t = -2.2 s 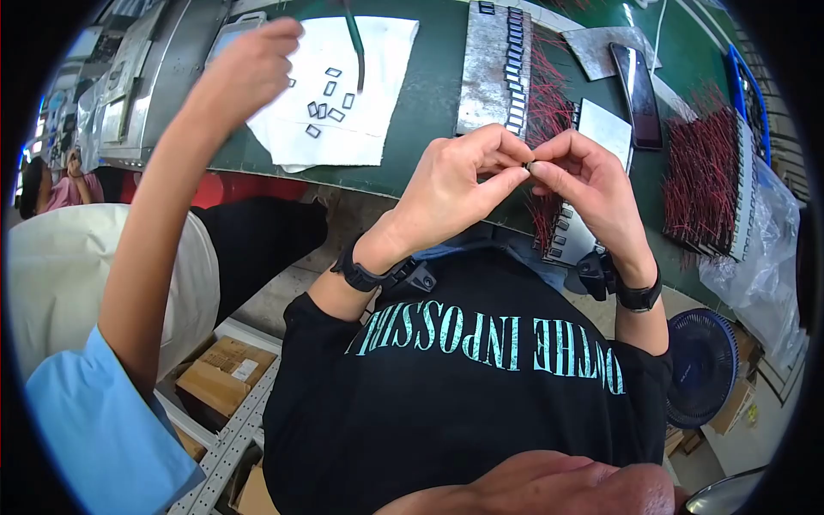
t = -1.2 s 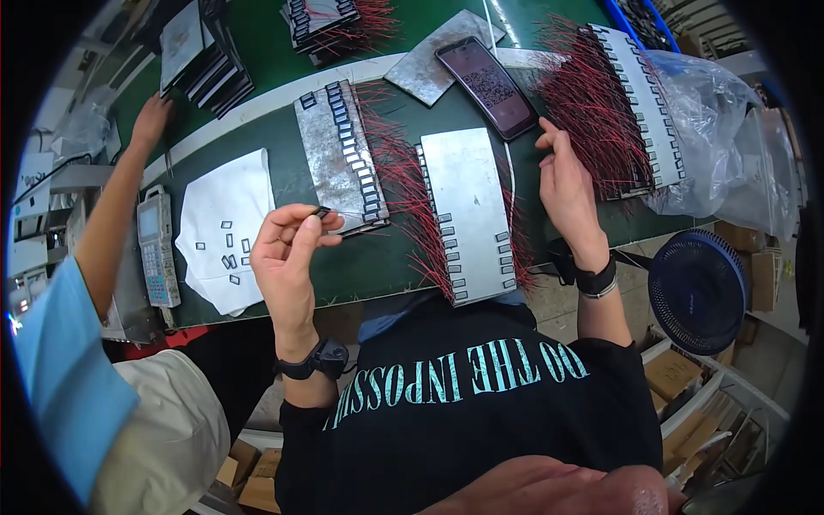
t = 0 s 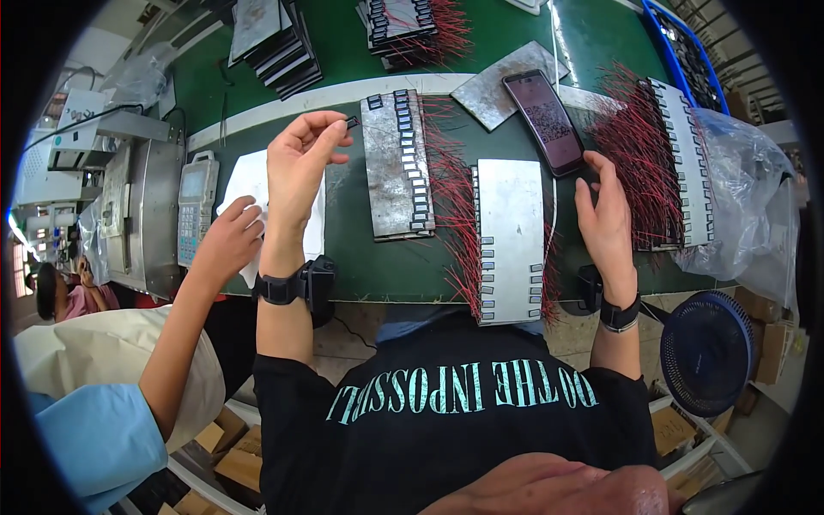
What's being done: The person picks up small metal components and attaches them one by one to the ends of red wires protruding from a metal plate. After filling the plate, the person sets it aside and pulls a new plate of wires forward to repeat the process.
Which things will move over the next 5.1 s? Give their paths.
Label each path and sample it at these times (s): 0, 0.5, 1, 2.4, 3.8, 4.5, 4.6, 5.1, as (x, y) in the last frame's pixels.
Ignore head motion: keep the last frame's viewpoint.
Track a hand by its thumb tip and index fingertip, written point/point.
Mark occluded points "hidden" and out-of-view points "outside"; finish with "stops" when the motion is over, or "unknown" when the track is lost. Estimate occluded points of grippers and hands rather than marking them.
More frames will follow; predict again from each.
small black rectangular component: (350, 122) (345, 117) (345, 125) (383, 119) hidden (304, 222) (304, 222) (345, 226)
left hand: (339, 124)/(342, 118) (338, 118)/(340, 113) (338, 127)/(342, 122) (370, 120)/(371, 117) (275, 174)/(282, 165) (299, 225)/(295, 218) (280, 228)/(277, 223) (302, 220)/(299, 211)
right hand: (584, 181)/(592, 157) (559, 107)/(546, 71) (550, 98)/(528, 54) (607, 190)/(620, 140) (561, 234)/(556, 213) (525, 284)/(533, 269) (529, 288)/(535, 275) (552, 265)/(548, 250)

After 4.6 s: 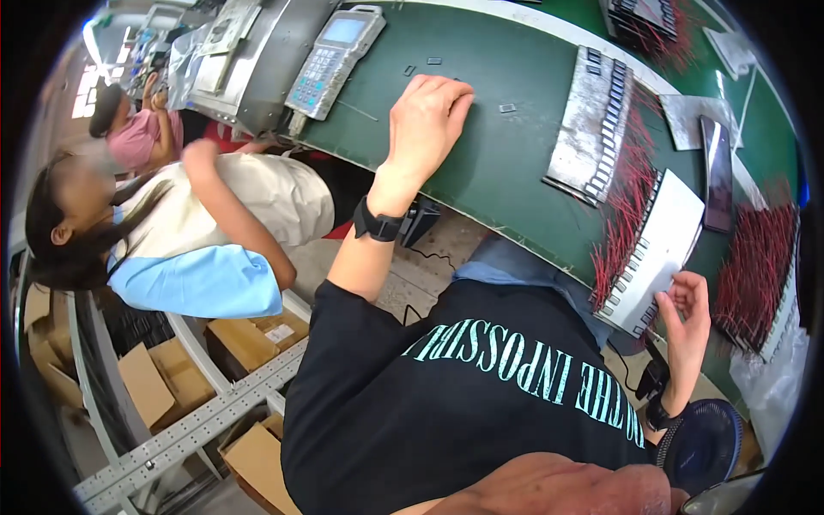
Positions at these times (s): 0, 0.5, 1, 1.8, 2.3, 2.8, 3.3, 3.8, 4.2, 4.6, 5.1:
small black rectangular component: (507, 108) (560, 137) (611, 172) (609, 180) (616, 173) (592, 80) (583, 65) stops
small black rectangular component: hidden hidden hidden hidden hidden hidden hidden hidden hidden (475, 172) (536, 181)
left hand: (468, 100)/(466, 93) (494, 106)/(496, 95) (605, 180)/(615, 160) (605, 191)/(611, 174) (609, 168)/(616, 165) (591, 78)/(586, 69) (589, 73)/(578, 59) (470, 67)/(459, 33) (502, 130)/(483, 90) (451, 169)/(456, 160) (486, 180)/(492, 173)
right hand: (663, 291)/(673, 283) (706, 282)/(706, 267) (626, 174)/(625, 167) (620, 175)/(615, 163) (632, 175)/(629, 146) (704, 218)/(715, 182) (696, 270)/(703, 246) (666, 290)/(673, 277) (661, 287)/(668, 274) (655, 294)/(663, 282) (652, 287)/(657, 278)

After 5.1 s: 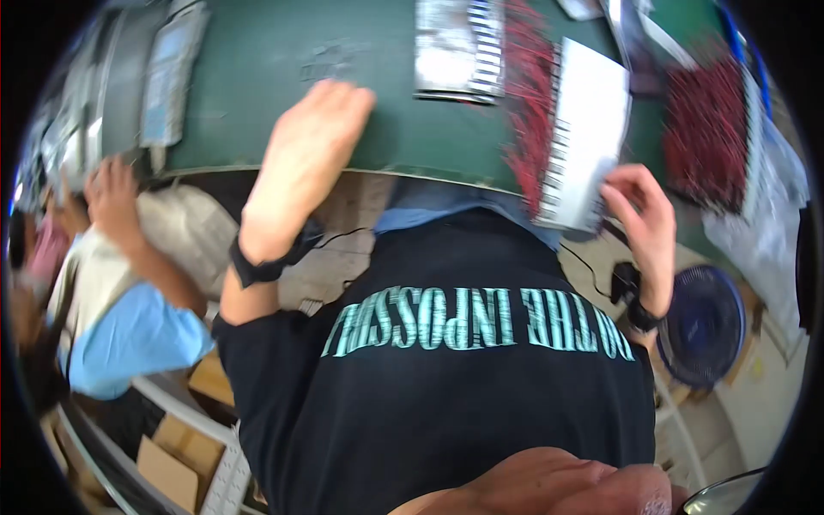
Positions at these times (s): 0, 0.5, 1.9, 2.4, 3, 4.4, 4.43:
small black rectangular component: (410, 104) (502, 96) hidden outside stops
left hand: (352, 126)/(355, 116) (492, 88)/(494, 89) (513, 63)/(508, 67) outside (283, 9)/(284, 8) (359, 89)/(367, 69) (362, 88)/(372, 68)
right hand: (606, 191)/(609, 180) (626, 194)/(627, 179) (601, 121)/(604, 98) (610, 211)/(621, 201) (609, 227)/(615, 217) (613, 221)/(616, 212) (613, 220)/(616, 211)

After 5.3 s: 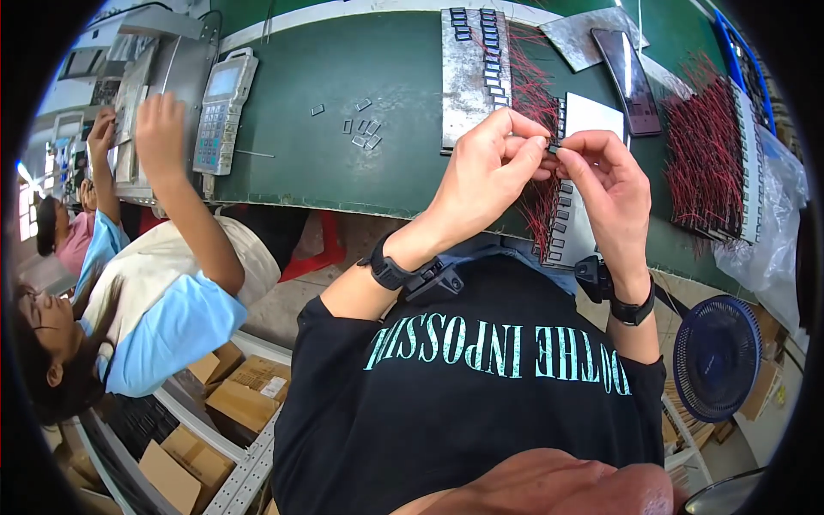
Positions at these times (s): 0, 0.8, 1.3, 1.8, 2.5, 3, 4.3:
small black rectangular component: (552, 147) (553, 162) (469, 46) stops
small black rectangular component: hidden hidden hidden hidden hidden (461, 116) (547, 153)
left hand: (541, 140)/(541, 137) (541, 159)/(539, 157) (463, 46)/(448, 42) (438, 48)/(430, 44) (362, 144)/(356, 138) (440, 121)/(443, 118) (535, 151)/(541, 143)
right hand: (568, 155)/(566, 147) (562, 167)/(559, 145) (609, 247)/(616, 235) (598, 268)/(605, 259) (681, 265)/(677, 257) (604, 208)/(600, 200) (560, 154)/(556, 140)

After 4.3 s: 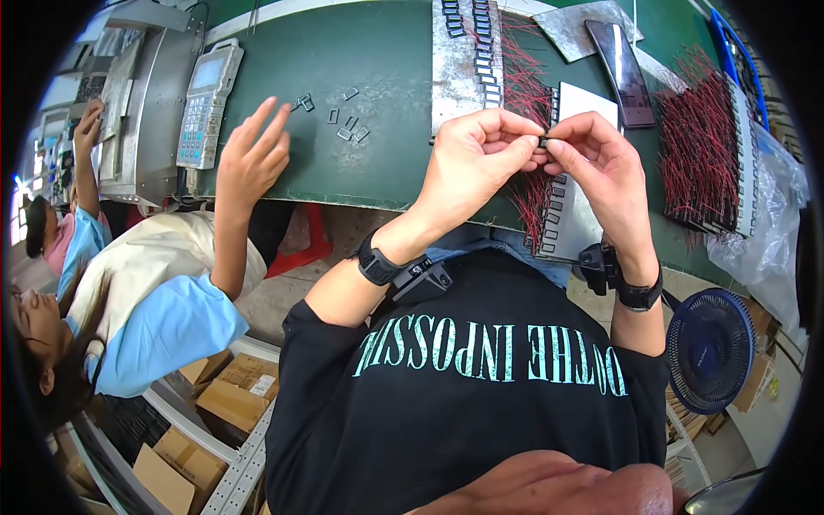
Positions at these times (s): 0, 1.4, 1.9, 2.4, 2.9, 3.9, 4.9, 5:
small black rectangular component: (542, 142) (459, 43) stops
small black rectangular component: (349, 93) hidden (334, 100) (403, 76) (474, 113) (519, 149) (463, 47) (458, 52)
left hand: (530, 138)/(536, 130) (426, 32)/(412, 26) (336, 100)/(335, 95) (395, 82)/(400, 70) (472, 125)/(482, 100) (507, 145)/(516, 133) (456, 47)/(450, 40) (442, 41)/(435, 32)
right hand: (556, 142)/(552, 127) (596, 267)/(606, 251) (602, 271)/(606, 258) (666, 251)/(662, 239) (589, 169)/(583, 157) (524, 150)/(523, 134) (599, 254)/(601, 244) (602, 242)/(604, 234)

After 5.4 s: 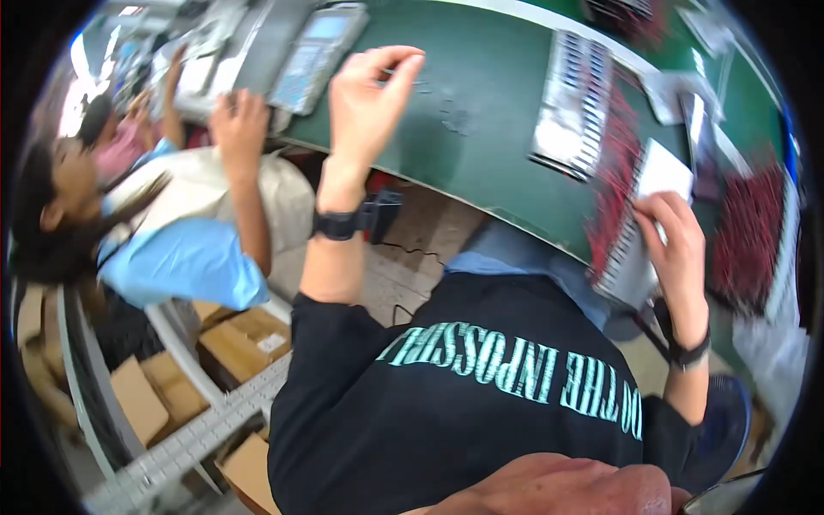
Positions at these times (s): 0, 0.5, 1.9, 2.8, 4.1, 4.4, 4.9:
small black rectangular component: hidden hidden (614, 164) (563, 85) (557, 88) stops
small black rectangular component: hidden hidden (402, 77) (402, 77) (383, 94) (426, 88) (554, 123)
left hand: (415, 61)/(413, 57) (403, 73)/(397, 68) (605, 174)/(612, 158) (552, 81)/(552, 76) (386, 97)/(381, 89) (421, 91)/(421, 90) (551, 116)/(556, 113)
right hand: (644, 217)/(645, 206) (650, 225)/(651, 218) (622, 171)/(623, 169) (657, 196)/(658, 181) (636, 231)/(641, 227) (639, 233)/(645, 226) (654, 212)/(654, 195)

